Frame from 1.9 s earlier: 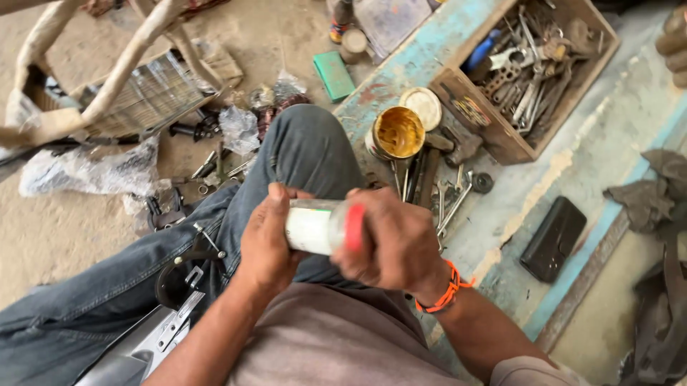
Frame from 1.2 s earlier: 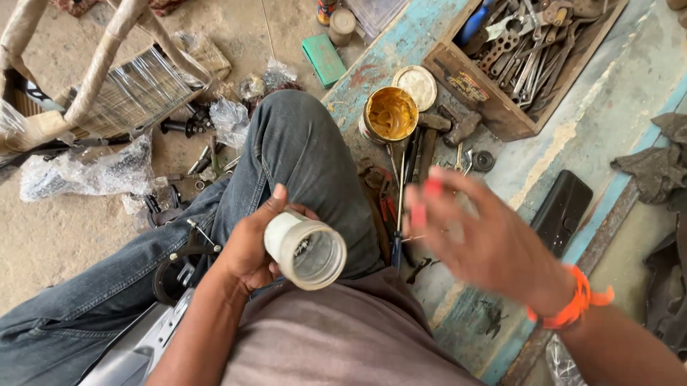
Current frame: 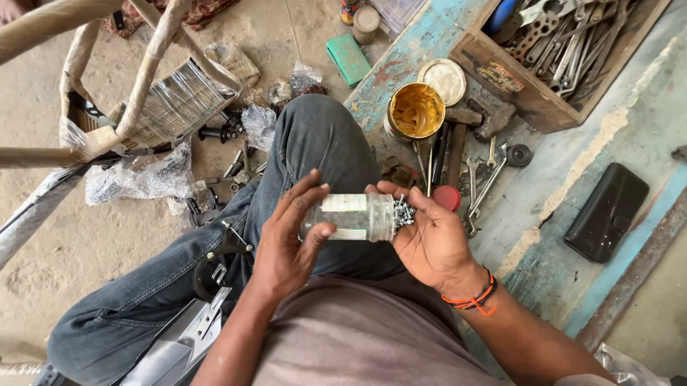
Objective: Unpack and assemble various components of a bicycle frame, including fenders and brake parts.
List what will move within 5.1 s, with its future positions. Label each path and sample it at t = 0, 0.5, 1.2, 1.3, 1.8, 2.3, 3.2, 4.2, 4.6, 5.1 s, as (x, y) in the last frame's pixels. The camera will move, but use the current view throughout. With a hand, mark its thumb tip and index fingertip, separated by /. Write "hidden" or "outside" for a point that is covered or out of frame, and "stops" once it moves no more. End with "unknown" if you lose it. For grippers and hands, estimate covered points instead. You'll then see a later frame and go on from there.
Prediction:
clear plastic jar of screws with white label: (349, 217) (344, 216) (345, 213) (344, 213) (345, 210) (345, 211) (338, 216) (410, 38) (436, 33) (345, 70)
small silver bolt: hidden hidden hidden hidden hidden (401, 191) hidden hidden hidden (292, 198)
left hand: (337, 227)/(326, 187) (327, 227)/(318, 189) (324, 226)/(315, 189) (324, 225)/(314, 189) (323, 225)/(313, 189) (326, 227)/(315, 188) (340, 233)/(323, 192) (272, 277)/(242, 243) (222, 330)/(202, 320) (252, 269)/(240, 253)
right hand: (417, 188)/(383, 186) (414, 195)/(382, 180) (421, 190)/(382, 174) (424, 193)/(382, 172) (417, 202)/(381, 170) (401, 196)/(380, 169) (362, 194)/(348, 188) outside outside (304, 192)/(292, 185)

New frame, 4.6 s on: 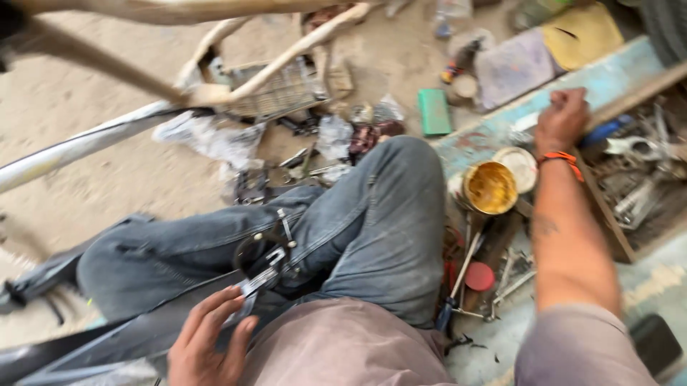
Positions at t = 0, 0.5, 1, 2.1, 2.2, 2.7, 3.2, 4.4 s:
small silver bolt: hidden (373, 224) (304, 265) (307, 257) (308, 255) (303, 257) (307, 251) (287, 261)
left hand: (251, 317)/(238, 300) (318, 275)/(311, 255) (302, 265)/(307, 263) (301, 254)/(306, 262) (300, 254)/(306, 261) (301, 250)/(305, 258) (302, 248)/(307, 259) (278, 266)/(283, 268)
right hand: (556, 95)/(558, 93) (386, 223)/(379, 213) (304, 269)/(301, 262) (308, 273)/(305, 255) (310, 265)/(306, 251) (300, 271)/(296, 250) (305, 261)/(305, 247) (440, 185)/(433, 172)

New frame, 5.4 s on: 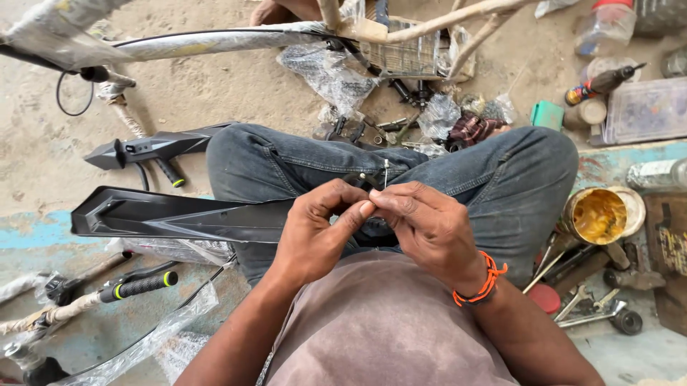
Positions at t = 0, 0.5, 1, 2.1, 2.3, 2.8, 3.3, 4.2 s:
black plastic fender with metal bracket: (199, 218) (167, 241) (297, 263) (287, 280) (287, 279) (285, 294) (286, 297) (323, 218)
small silver bolt: (372, 197) (428, 181) (380, 186) (343, 199) (339, 200) (337, 200) (335, 205) hidden
left hand: (370, 208)/(371, 203) (325, 227)/(328, 209) (327, 201)/(341, 191) (321, 213)/(333, 201) (324, 216)/(334, 205) (332, 219)/(334, 215) (330, 223)/(330, 215) (333, 230)/(331, 199)
right hand: (380, 209)/(377, 190) (435, 192)/(436, 182) (392, 191)/(391, 183) (349, 206)/(346, 196) (343, 207)/(341, 198) (340, 208)/(343, 198) (341, 210)/(341, 200) (342, 204)/(347, 205)

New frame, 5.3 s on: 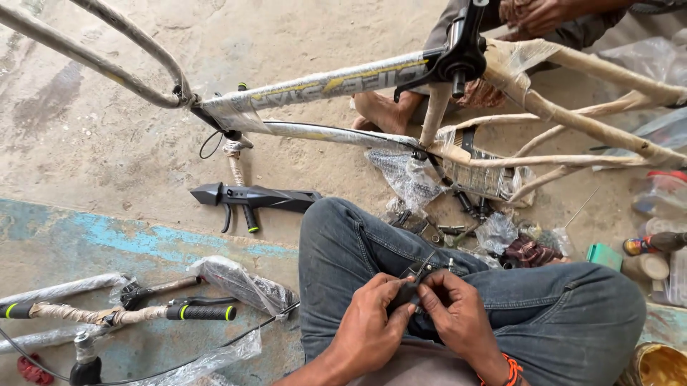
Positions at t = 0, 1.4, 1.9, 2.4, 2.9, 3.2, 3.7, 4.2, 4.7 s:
black plastic fender with metal bracket: (404, 294) (410, 289) (385, 310) (373, 316) (379, 247) (374, 252) stops
long screwdriver with blue handle: hidden outside outside outside outside (502, 333) (456, 303) (455, 298) (463, 309)
left hand: (411, 307)/(411, 282) (417, 301)/(419, 280) (399, 290)/(404, 270) (409, 293)/(397, 283) (388, 253)/(380, 242) (384, 258)/(377, 240) (383, 262)/(378, 247) (387, 265)/(379, 248) (379, 266)/(376, 249)
right hand: (422, 289)/(423, 295) (431, 279)/(427, 282) (476, 291)/(481, 292) outside outside outside outside/(504, 366) outside/(495, 361) outside/(524, 382)

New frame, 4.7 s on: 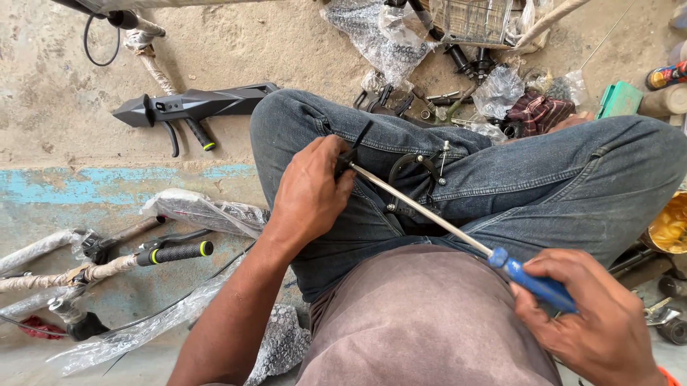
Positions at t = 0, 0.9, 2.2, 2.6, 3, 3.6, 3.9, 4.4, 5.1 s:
black plastic fender with metal bracket: (342, 164) (332, 162) (347, 177) (350, 177) (351, 178) (425, 210) (415, 241) (388, 244) (376, 153)
long screwdriver with blue handle: (464, 238) (475, 236) (457, 248) (458, 247) (460, 244) outside (614, 278) (566, 322) (566, 322)
left hand: (352, 174)/(344, 154) (343, 169)/(334, 151) (357, 181)/(348, 158) (357, 183)/(352, 165) (360, 182)/(355, 164) (439, 211)/(438, 197) (425, 238)/(430, 221) (394, 248)/(402, 241) (398, 269)/(411, 243)
right hand: (511, 291)/(530, 269) (553, 287)/(580, 247) (506, 311)/(504, 275) (515, 270)/(496, 268) (500, 285)/(496, 270) (667, 316)/(662, 309) (598, 304)/(603, 296) (575, 271)/(581, 258) (614, 193)/(609, 192)

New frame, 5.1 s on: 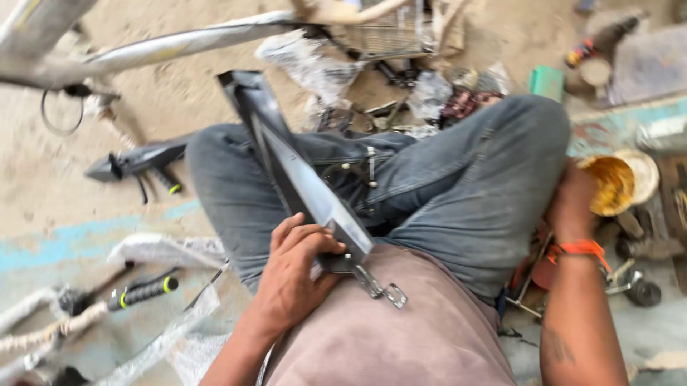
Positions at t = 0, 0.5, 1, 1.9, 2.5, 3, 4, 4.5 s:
black plastic fender with metal bracket: (295, 172) (273, 173) (270, 168) (261, 168) (269, 166) (266, 167) (266, 161) (286, 184)
left hand: (337, 273)/(338, 247) (331, 277)/(318, 247) (332, 273)/(309, 236) (326, 272)/(308, 231) (328, 272)/(307, 233) (329, 271)/(307, 232) (325, 275)/(323, 235) (299, 257)/(327, 217)
right hand: (554, 170)/(551, 170) (341, 261)/(340, 249) (336, 265)/(331, 251) (331, 264)/(327, 254) (338, 259)/(339, 236) (343, 262)/(333, 230) (332, 260)/(330, 246) (556, 251)/(577, 251)

